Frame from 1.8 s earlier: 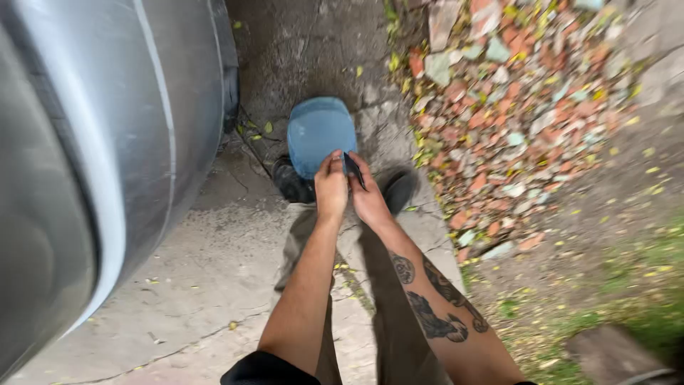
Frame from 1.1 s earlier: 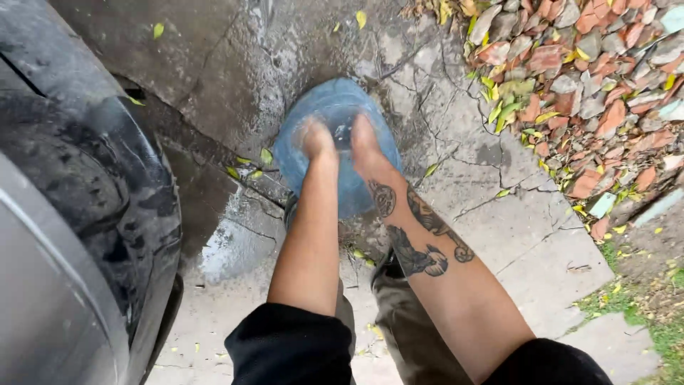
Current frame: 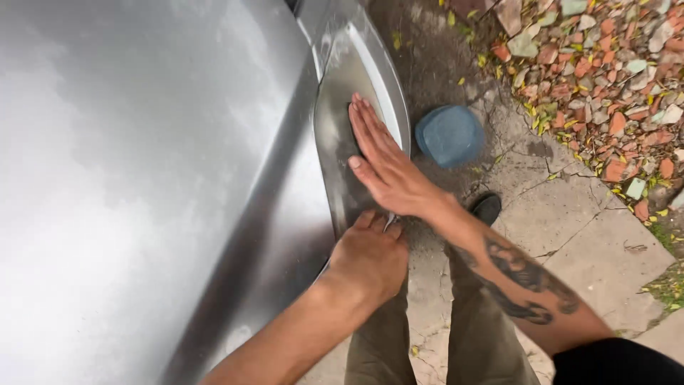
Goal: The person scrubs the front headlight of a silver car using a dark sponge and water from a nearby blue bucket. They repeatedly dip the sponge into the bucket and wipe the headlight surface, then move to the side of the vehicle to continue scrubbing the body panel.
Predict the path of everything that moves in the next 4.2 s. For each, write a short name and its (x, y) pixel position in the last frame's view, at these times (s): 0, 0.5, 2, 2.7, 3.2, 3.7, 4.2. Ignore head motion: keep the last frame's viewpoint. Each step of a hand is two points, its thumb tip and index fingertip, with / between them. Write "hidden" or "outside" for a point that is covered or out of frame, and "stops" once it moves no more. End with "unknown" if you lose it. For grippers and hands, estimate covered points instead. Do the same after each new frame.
dark sandpaper-wrapped sponge: (356, 126) (340, 157) (346, 167) (341, 127) (349, 200) (317, 142) (345, 185)
left hand: (396, 253)/(396, 240) (357, 75)/(399, 71) (306, 59)/(340, 48) (323, 51)/(357, 38) (334, 62)/(360, 49) outside outside/(377, 1)
right hand: (351, 157)/(348, 106) (320, 214)/(316, 162) (324, 210)/(328, 166) (322, 170)/(321, 124) (331, 245)/(331, 202) (286, 164)/(297, 112) (312, 242)/(327, 189)

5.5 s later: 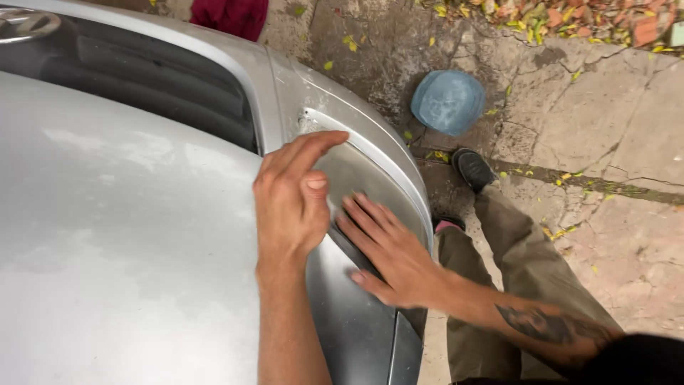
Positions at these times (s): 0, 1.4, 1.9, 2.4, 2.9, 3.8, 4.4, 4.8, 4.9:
dark sandpaper-wrapped sponge: (353, 227) (358, 205) (381, 219) (316, 175) (375, 215) (335, 191) (385, 236) (376, 226) (345, 212)
left hand: (320, 182)/(344, 138) (296, 132)/(322, 130) (301, 134)/(327, 133) (288, 139)/(317, 136) (282, 131)/(312, 127) (311, 150)/(337, 133) (321, 150)/(346, 134) (332, 136)/(350, 133) (334, 139)/(348, 136)
right hand: (351, 271)/(340, 215) (356, 262)/(343, 205) (369, 267)/(360, 215) (312, 223)/(298, 163) (375, 280)/(361, 226) (336, 249)/(314, 201) (381, 303)/(367, 248) (370, 287)/(363, 234) (330, 255)/(318, 208)

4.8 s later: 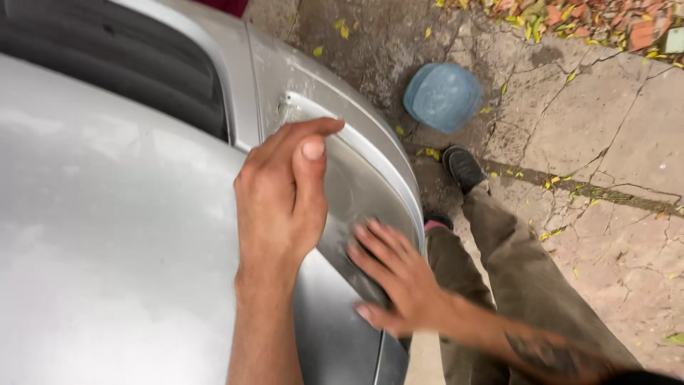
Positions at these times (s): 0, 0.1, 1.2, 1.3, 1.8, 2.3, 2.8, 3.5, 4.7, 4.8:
dark sandpaper-wrapped sponge: (366, 237) (331, 220) (333, 203) (361, 243) (347, 231) (348, 210) (361, 235) (352, 204) (330, 178) (361, 204)
left hand: (317, 133)/(340, 130) (320, 138)/(338, 133) (300, 134)/(333, 128) (299, 133)/(333, 125) (310, 135)/(338, 128) (252, 134)/(313, 120) (233, 135)/(301, 120) (226, 127)/(298, 117) (181, 146)/(280, 109) (193, 136)/(280, 109)
right hand: (356, 307)/(351, 247) (312, 269)/(300, 214) (317, 287)/(304, 216) (354, 330)/(340, 258) (335, 302)/(325, 235) (334, 286)/(331, 217) (365, 305)/(355, 245) (353, 272)/(344, 212) (346, 244)/(326, 189) (368, 266)/(354, 212)

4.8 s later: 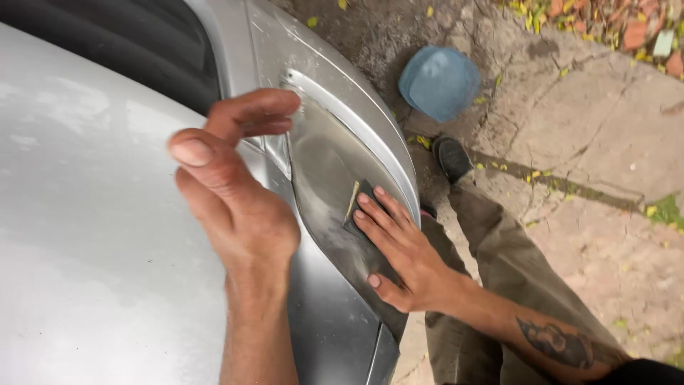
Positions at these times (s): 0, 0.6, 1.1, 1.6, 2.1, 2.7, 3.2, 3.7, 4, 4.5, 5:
dark sandpaper-wrapped sponge: (362, 207) (325, 162) (336, 170) (339, 174) (326, 173) (356, 215) (317, 182) (363, 240) (361, 228) (463, 197) (468, 82)
left hand: (194, 151)/(290, 108) (190, 157)/(279, 111) (216, 147)/(292, 113) (205, 166)/(269, 117) (213, 155)/(289, 106) (211, 144)/(288, 105) (191, 101)/(246, 97) (224, 136)/(268, 124) (292, 131)/(327, 102) (357, 179)/(372, 117) (458, 91)/(458, 88)
right hand: (368, 274)/(355, 216) (339, 241)/(321, 174) (345, 239)/(329, 175) (353, 249)/(335, 187) (336, 244)/(319, 182) (361, 284)/(347, 226) (324, 274)/(307, 197) (364, 304)/(352, 255) (368, 280)/(351, 249) (493, 198)/(465, 175) (474, 89)/(467, 81)

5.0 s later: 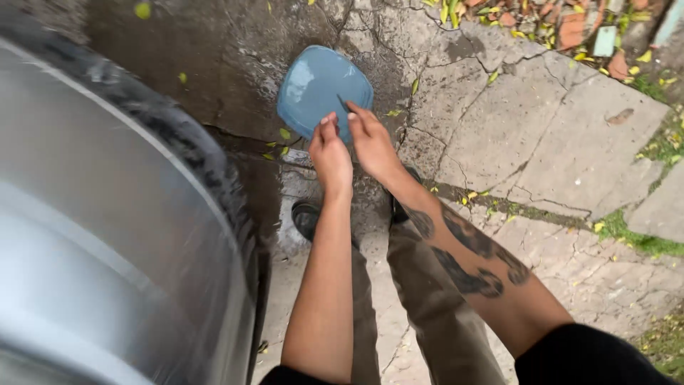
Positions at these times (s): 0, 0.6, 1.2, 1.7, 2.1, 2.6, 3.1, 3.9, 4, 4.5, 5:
dark sandpaper-wrapped sponge: (343, 105) (331, 90) (335, 91) (98, 360) outside outside outside outside outside outside outside
left hand: (328, 119)/(334, 113) (316, 113)/(315, 99) (311, 114)/(324, 102) outside unknown
right hand: (350, 116)/(345, 103) (327, 108)/(320, 87) (340, 71)/(329, 81) (108, 361)/(47, 299) outside outside outside (72, 290)/(22, 227) (53, 304)/(5, 235) (50, 333)/(25, 239) (72, 310)/(32, 222)

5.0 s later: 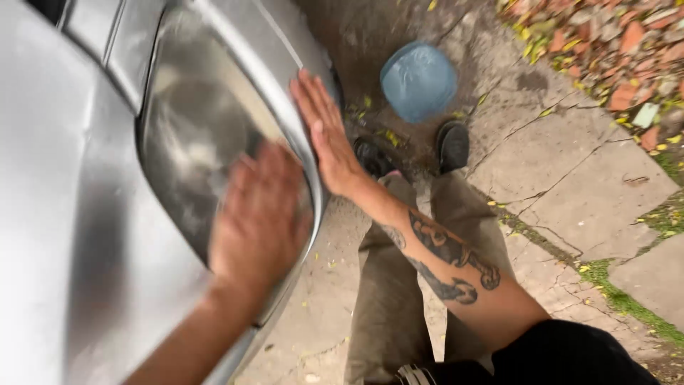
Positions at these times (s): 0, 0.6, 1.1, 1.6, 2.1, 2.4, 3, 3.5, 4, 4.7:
dark sandpaper-wrapped sponge: (260, 155) (189, 56) (261, 161) (179, 31) (236, 104) (262, 136) (179, 49) (228, 110) (195, 41) (253, 115)
left hand: (309, 211)/(285, 152) (265, 113)/(237, 59) (296, 221)/(293, 169) (251, 88)/(221, 40) (312, 238)/(305, 183) (291, 221)/(297, 151) (237, 90)/(215, 37) (269, 172)/(260, 117) (250, 104)/(234, 53) (281, 167)/(266, 111)
right hand: (315, 131)/(294, 85) (319, 130)/(293, 85) (308, 115)/(283, 71) (317, 118)/(297, 69) (305, 126)/(289, 77) (304, 114)/(293, 84) (259, 59)/(253, 10) (268, 41)/(253, 6) (272, 40)/(252, 0) (271, 31)/outside

